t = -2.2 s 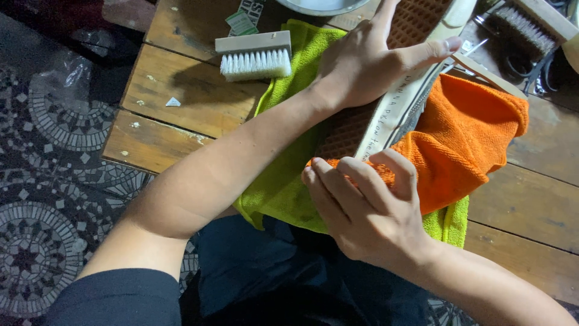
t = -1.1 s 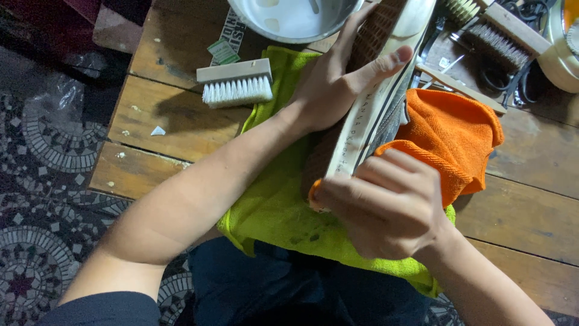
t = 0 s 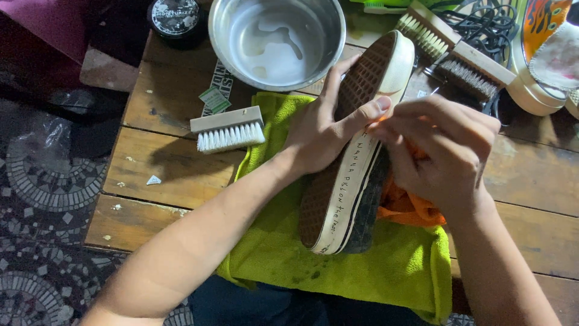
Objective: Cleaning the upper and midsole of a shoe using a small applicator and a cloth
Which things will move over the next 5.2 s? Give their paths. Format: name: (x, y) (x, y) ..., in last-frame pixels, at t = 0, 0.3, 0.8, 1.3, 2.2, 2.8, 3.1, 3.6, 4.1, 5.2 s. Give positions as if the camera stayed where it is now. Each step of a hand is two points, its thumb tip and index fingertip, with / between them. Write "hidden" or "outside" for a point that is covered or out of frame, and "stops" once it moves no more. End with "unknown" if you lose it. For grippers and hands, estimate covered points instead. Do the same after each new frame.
orange cloth: (409, 195) (409, 182) (408, 176) (430, 161) (430, 160) (430, 165) (432, 166) (432, 162) (430, 166) (437, 159)
left hand: (382, 105)/(360, 58) (384, 108)/(364, 58) (385, 114)/(366, 76) (390, 115)/(364, 76) (387, 114)/(365, 74) (387, 115)/(365, 80) (388, 115)/(363, 76) (386, 118)/(361, 73) stops
right hand: (374, 124)/(385, 128) (384, 132)/(390, 136) (378, 138)/(384, 141) (386, 149)/(375, 158) (385, 151)/(378, 160) (383, 146)/(377, 155) (377, 151)/(373, 157) (382, 152)/(375, 156) (390, 142)/(380, 151) (376, 160)/(371, 165)

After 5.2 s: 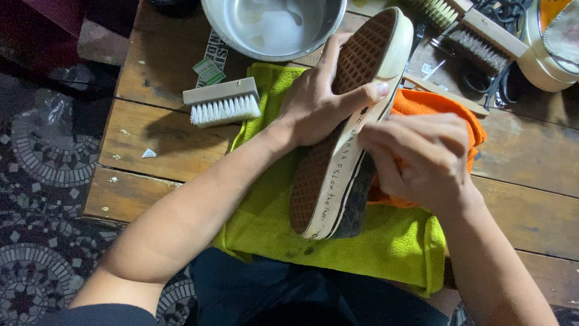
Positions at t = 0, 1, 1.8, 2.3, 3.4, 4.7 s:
orange cloth: (430, 131) (421, 135) (431, 129) (428, 137) (399, 174) (422, 126)
right hand: (368, 133)/(363, 138) (374, 119)/(365, 125) (358, 141)/(354, 152) (352, 175)/(348, 188) (376, 110)/(373, 119) (360, 122)/(355, 148)

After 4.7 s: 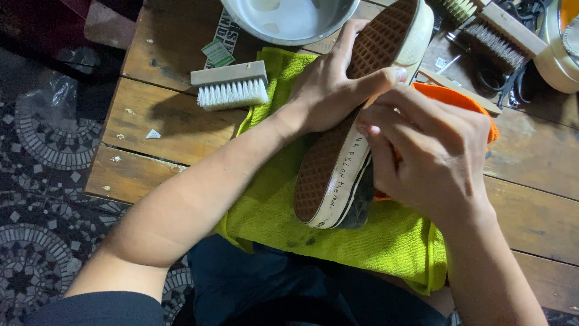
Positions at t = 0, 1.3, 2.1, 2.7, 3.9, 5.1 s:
orange cloth: (439, 113) (416, 160) (402, 173) (405, 169) (405, 166) (431, 140)
left hand: (397, 75)/(380, 38) (394, 78)/(378, 38) (395, 74)/(377, 32) (394, 75)/(376, 41) (390, 73)/(376, 26) (391, 76)/(372, 53)
right hand: (374, 107)/(367, 135) (412, 119)/(401, 155) (394, 97)/(382, 101) (392, 94)/(387, 99) (388, 93)/(383, 103) (350, 185)/(345, 212)

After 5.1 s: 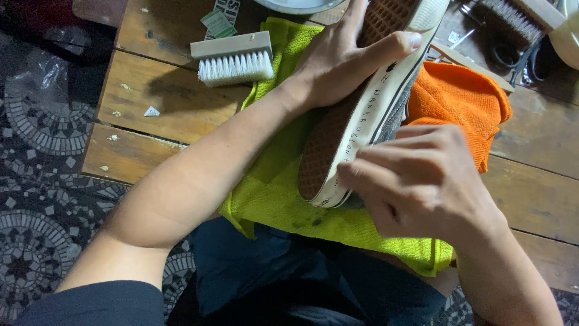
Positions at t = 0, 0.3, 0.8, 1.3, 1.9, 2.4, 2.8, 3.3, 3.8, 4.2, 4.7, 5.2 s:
orange cloth: (455, 110) (455, 111) (456, 119) (463, 122) (484, 122) (500, 129) (495, 121) (497, 127) (478, 137) (467, 117) (455, 140) (458, 132)
left hand: (413, 41)/(386, 22) (413, 43)/(389, 22) (415, 42)/(391, 24) (414, 42)/(394, 6) (417, 45)/(400, 7) (422, 48)/(402, 12) (424, 48)/(401, 3) (419, 45)/(399, 11) (417, 43)/(399, 9) (412, 46)/(399, 3) (412, 46)/outside (411, 43)/outside
right hand: (365, 160)/(358, 190) (369, 164)/(362, 193) (353, 181)/(357, 207) (339, 183)/(349, 197) (352, 145)/(358, 156) (364, 136)/(369, 147) (368, 132)/(373, 150) (366, 153)/(368, 173) (332, 219)/(348, 220) (358, 144)/(367, 159) (318, 211)/(330, 219) (345, 195)/(340, 199)

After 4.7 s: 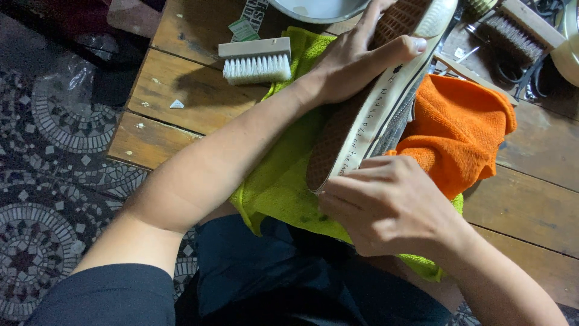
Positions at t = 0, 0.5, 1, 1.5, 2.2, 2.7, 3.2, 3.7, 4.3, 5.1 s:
dark slip-on sneaker: (382, 91) (382, 94) (362, 95) (361, 84) (367, 92) (363, 99) (363, 98) (368, 96) (359, 106) (360, 102)
wooden toothbrush: (475, 78) (475, 78) (475, 78) (475, 78) (475, 78) (475, 78) (475, 78) (475, 78) (475, 78) (468, 68)
left hand: (417, 48)/(407, 10) (417, 45)/outside (398, 49)/outside (361, 7)/(393, 10) outside/(406, 11) outside/(425, 20) outside/(426, 25) outside/(436, 29) (366, 17)/(404, 12) (367, 8)/(396, 1)
right hand: (326, 194)/(337, 204) (352, 182)/(347, 185) (520, 28)/(512, 50) (526, 26)/(520, 35) (481, 48)/(495, 54) outside unknown

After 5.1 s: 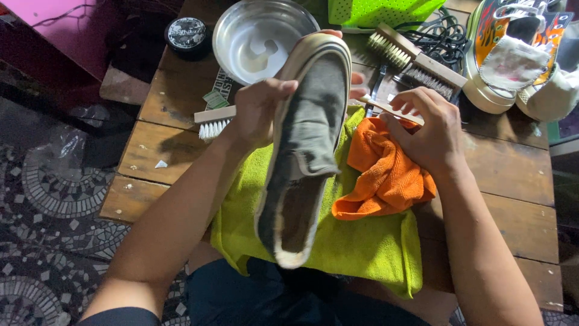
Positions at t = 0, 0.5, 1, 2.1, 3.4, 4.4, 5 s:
dark slip-on sneaker: (303, 149) (295, 145) (282, 154) (299, 178) (295, 174) (294, 177) (291, 177)
orange cloth: (385, 169) (385, 169) (385, 169) (385, 169) (385, 169) (373, 171) (346, 184)
wooden toothbrush: (394, 110) (391, 110) (415, 91) (392, 136) (348, 193) (381, 149) (329, 241)
left hand: (293, 85)/(315, 77) (312, 66)/(335, 40) (291, 45)/(309, 49) (332, 101)/(332, 77) (327, 98)/(326, 100) stops
right hand: (383, 115)/(394, 108) (396, 115)/(398, 109) (417, 92)/(422, 92) (400, 124)/(398, 135) (305, 237)/(336, 202) (371, 174)/(371, 154) (297, 254)/(325, 245)

